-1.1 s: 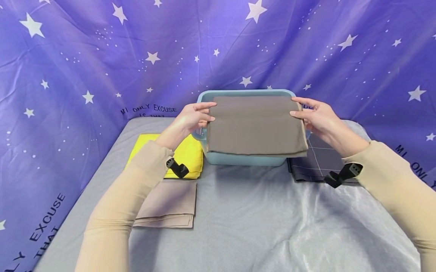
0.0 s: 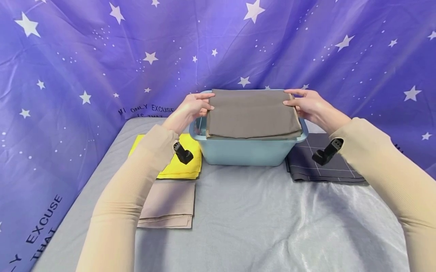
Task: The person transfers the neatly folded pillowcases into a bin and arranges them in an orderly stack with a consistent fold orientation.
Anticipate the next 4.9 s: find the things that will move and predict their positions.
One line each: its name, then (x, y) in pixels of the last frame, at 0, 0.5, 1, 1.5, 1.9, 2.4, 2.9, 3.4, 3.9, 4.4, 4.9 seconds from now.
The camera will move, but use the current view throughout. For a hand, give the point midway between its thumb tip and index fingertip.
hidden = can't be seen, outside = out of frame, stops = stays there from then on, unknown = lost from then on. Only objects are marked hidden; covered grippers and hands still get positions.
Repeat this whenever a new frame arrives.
folded brown pillowcase: (252, 114) (251, 112) (250, 114) (250, 114) (249, 114) (249, 115) (245, 129) stops
left hand: (217, 101) (216, 100) (217, 102) (218, 104) (218, 104) (220, 104) (217, 99) (222, 103) (226, 109) (228, 113) (230, 123)
right hand: (287, 95) (285, 94) (283, 98) (283, 100) (283, 99) (283, 100) (283, 100) (282, 104) (289, 109) (296, 113) (304, 119)

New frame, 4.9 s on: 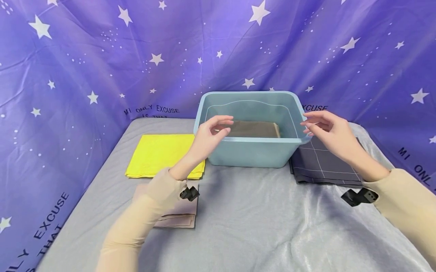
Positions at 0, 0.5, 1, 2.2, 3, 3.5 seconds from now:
left hand: (235, 123) (248, 137) (265, 149) (291, 169) (305, 175) (308, 176)
right hand: (309, 120) (317, 128) (329, 137) (350, 155) (356, 157) (361, 156)

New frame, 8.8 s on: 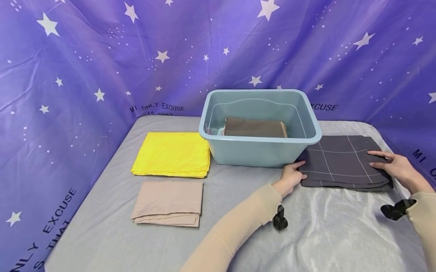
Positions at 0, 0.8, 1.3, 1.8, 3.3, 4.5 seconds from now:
dark gray checked pillowcase: (342, 162) (343, 162) (348, 163) (356, 166) (381, 173) (364, 154)
left hand: (312, 170) (313, 166) (316, 164) (323, 165) (359, 169) (333, 154)

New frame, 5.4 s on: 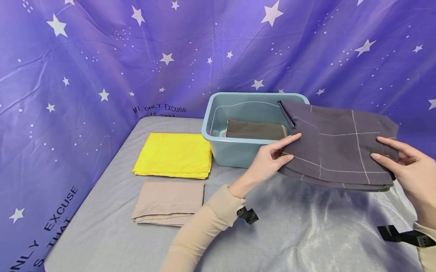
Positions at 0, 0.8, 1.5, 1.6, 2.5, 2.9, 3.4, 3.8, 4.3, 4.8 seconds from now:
dark gray checked pillowcase: (339, 146) (315, 136) (294, 130) (292, 129) (277, 120) (273, 116) (271, 112) (268, 113) (266, 114) (265, 115)
left hand: (301, 146) (272, 137) (252, 131) (250, 130) (235, 120) (234, 115) (232, 110) (232, 109) (231, 111) (230, 112)
right hand: (380, 146) (359, 134) (338, 127) (336, 126) (317, 115) (313, 111) (308, 106) (306, 104) (303, 105) (301, 107)

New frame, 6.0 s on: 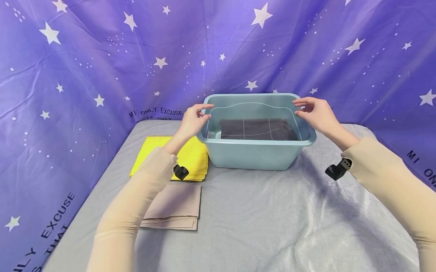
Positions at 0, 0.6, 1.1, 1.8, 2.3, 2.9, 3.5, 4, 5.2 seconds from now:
left hand: (215, 111) (206, 120) (203, 133) (192, 153) (181, 161) (164, 172) (150, 181) (142, 186) (137, 192)
right hand: (298, 107) (292, 119) (283, 130) (267, 150) (254, 161) (233, 173) (221, 180) (212, 185) (204, 189)

